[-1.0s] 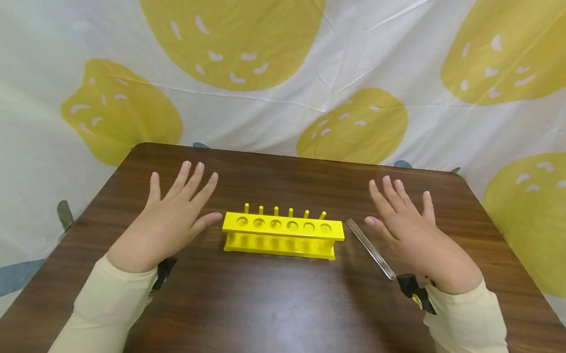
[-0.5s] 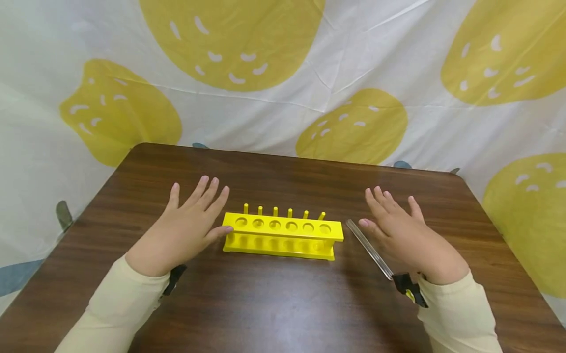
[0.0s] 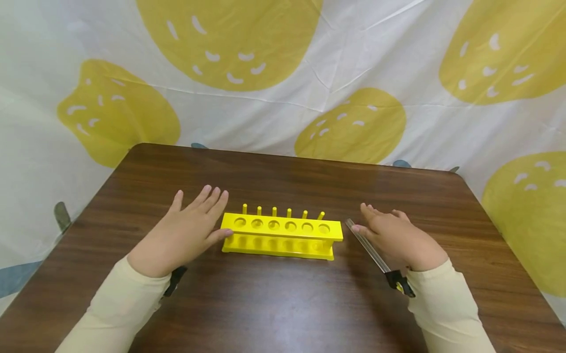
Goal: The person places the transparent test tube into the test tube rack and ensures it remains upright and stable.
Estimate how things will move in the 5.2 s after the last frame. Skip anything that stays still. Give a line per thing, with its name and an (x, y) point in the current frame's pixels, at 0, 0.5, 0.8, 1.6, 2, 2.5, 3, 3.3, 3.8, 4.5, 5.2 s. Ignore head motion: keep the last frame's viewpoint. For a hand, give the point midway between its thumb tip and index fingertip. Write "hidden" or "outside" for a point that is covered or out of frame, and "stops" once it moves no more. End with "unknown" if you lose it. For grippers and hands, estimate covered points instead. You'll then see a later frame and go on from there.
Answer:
transparent test tube: (369, 249) (369, 249) (369, 249) (369, 250) (368, 249) (370, 247) (373, 239) (373, 229) (372, 214) (372, 204) (368, 201)
right hand: (354, 216) (352, 223) (354, 235) (355, 231) (353, 230) (356, 231) (360, 219) (365, 213) (371, 199) (374, 191) (373, 188)

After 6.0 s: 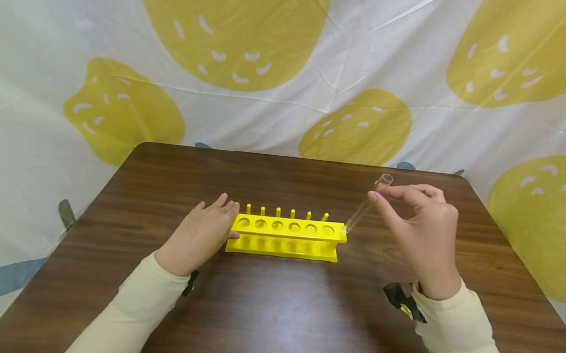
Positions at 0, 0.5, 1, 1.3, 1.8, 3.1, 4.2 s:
transparent test tube: (366, 204) (362, 204) (355, 206) (352, 206) (344, 210) (336, 220) (331, 227)
right hand: (374, 191) (369, 192) (362, 193) (359, 194) (349, 199) (342, 212) (337, 219)

